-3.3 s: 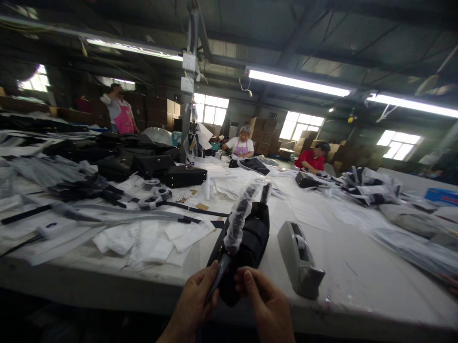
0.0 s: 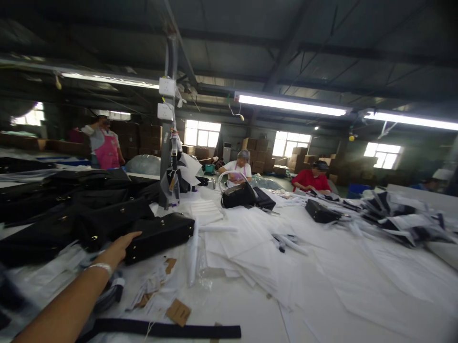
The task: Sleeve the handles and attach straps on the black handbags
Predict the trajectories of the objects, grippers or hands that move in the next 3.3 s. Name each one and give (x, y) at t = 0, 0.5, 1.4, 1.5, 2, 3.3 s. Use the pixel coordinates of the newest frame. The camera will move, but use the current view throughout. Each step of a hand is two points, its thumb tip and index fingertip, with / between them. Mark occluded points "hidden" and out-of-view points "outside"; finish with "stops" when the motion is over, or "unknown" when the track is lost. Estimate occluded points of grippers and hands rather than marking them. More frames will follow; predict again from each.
black handbag with gold clasp: hidden (176, 231) hidden hidden hidden outside

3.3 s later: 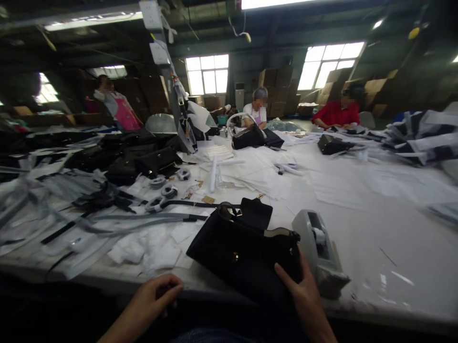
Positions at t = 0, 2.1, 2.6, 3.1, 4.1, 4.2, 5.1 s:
black handbag with gold clasp: (245, 255) hidden hidden (235, 249) stops
black strap in translucent sleeve: (132, 218) (126, 217) (125, 217) (120, 209) (70, 230) (73, 230) (175, 223)
left hand: (186, 282)/(183, 291) (180, 217)/(181, 214) (179, 215)/(178, 212) (163, 199)/(166, 200) (108, 221)/(120, 220) (107, 223)/(120, 221) (210, 224)/(220, 217)

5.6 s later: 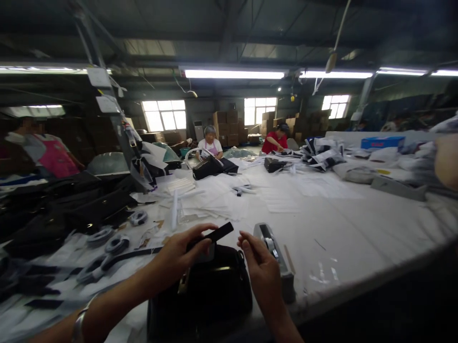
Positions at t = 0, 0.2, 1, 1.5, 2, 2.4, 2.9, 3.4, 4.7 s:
black handbag with gold clasp: (202, 295) (207, 292) (204, 302) (203, 306) (204, 307) (206, 305) (211, 302) stops
black strap in translucent sleeve: (168, 251) (177, 248) (201, 254) (201, 258) (202, 258) (202, 258) (205, 256) (202, 259) (197, 259)
left hand: (212, 242)/(218, 231) (219, 246)/(227, 236) (230, 261)/(226, 261) (233, 261)/(223, 268) (235, 266)/(228, 272) (238, 280)/(240, 260) (239, 268)/(242, 255) (236, 269)/(241, 261) (237, 285)/(237, 273)
right hand: (242, 245)/(238, 237) (243, 264)/(242, 245) (232, 275)/(235, 265) (231, 276)/(235, 267) (234, 276)/(236, 264) (241, 275)/(239, 264) (241, 276)/(240, 258) (238, 281)/(236, 265) (247, 282)/(246, 277)

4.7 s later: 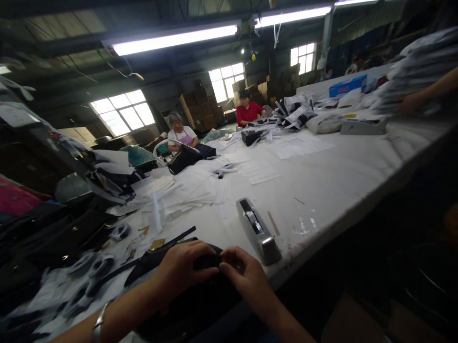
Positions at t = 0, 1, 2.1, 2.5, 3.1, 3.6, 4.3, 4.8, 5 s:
black handbag with gold clasp: (186, 297) (191, 295) (191, 296) (193, 294) (192, 295) (191, 298) (177, 301) (143, 319) (143, 318)
black strap in translucent sleeve: (165, 262) (166, 265) (185, 258) (189, 257) (189, 256) (188, 259) (130, 295) (91, 324) (59, 292)
left hand: (214, 270)/(214, 259) (212, 269)/(211, 259) (211, 260)/(206, 255) (212, 259)/(210, 255) (212, 260)/(214, 252) (209, 264)/(214, 259) (146, 288)/(152, 322) (69, 320)/(82, 313) (13, 299)/(12, 293)
right hand: (223, 264)/(224, 259) (263, 267)/(261, 265) (219, 261)/(219, 260) (220, 260)/(220, 256) (219, 261)/(218, 255) (217, 268)/(216, 263) (174, 273)/(170, 246) (156, 292)/(160, 286) (103, 267)/(115, 248)

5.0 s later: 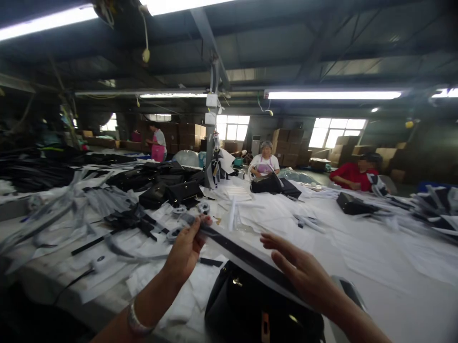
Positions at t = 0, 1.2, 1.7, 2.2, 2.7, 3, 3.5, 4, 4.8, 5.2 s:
black handbag with gold clasp: (259, 310) (259, 310) (259, 310) (263, 314) (269, 313) (258, 298) (246, 298) (241, 298) (232, 300) (254, 313)
black strap in translucent sleeve: (215, 235) (221, 230) (249, 245) (330, 236) (357, 269) (300, 287) (276, 293) (266, 290) (244, 267) (246, 291)
left hand: (200, 220)/(202, 217) (138, 118)/(162, 117) (149, 47)/(199, 58) (249, 277)/(254, 267) (252, 258)/(251, 245) (233, 236)/(234, 227) (222, 235)/(225, 227) (221, 236)/(224, 229) (251, 253)/(255, 246) (255, 256)/(257, 246)
right hand: (270, 252)/(261, 237) (302, 269)/(289, 245) (239, 188)/(234, 208) (425, 103)/(386, 104) (362, 198)/(348, 203) (296, 271)/(285, 279) (278, 285)/(275, 307) (266, 276)/(263, 295) (245, 240)/(239, 235) (287, 204)/(276, 203)

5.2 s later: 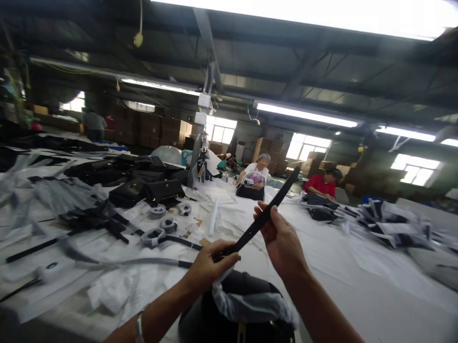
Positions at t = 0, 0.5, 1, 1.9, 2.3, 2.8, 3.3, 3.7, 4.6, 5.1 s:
black handbag with gold clasp: (238, 311) (247, 311) (239, 313) (240, 308) (241, 301) (237, 303) (236, 310) (236, 305) (231, 305) (231, 305)
black strap in translucent sleeve: (229, 291) (244, 275) (240, 279) (244, 271) (241, 264) (248, 274) (238, 286) (231, 282) (224, 278) (232, 275)
left hand: (239, 256)/(241, 247) (244, 265)/(245, 252) (238, 269)/(233, 265) (239, 265)/(234, 265) (233, 269)/(232, 264) (228, 269)/(230, 257) (233, 280)/(236, 265) (223, 263)/(226, 254) (173, 218)/(177, 211) (231, 262)/(233, 253)
right hand: (271, 208)/(261, 207) (255, 252)/(246, 251) (261, 255)/(250, 253) (261, 242)/(257, 235) (318, 216)/(312, 207) (277, 242)/(274, 254) (238, 264)/(244, 281) (227, 273)/(226, 253) (217, 232)/(211, 228) (226, 252)/(223, 243)

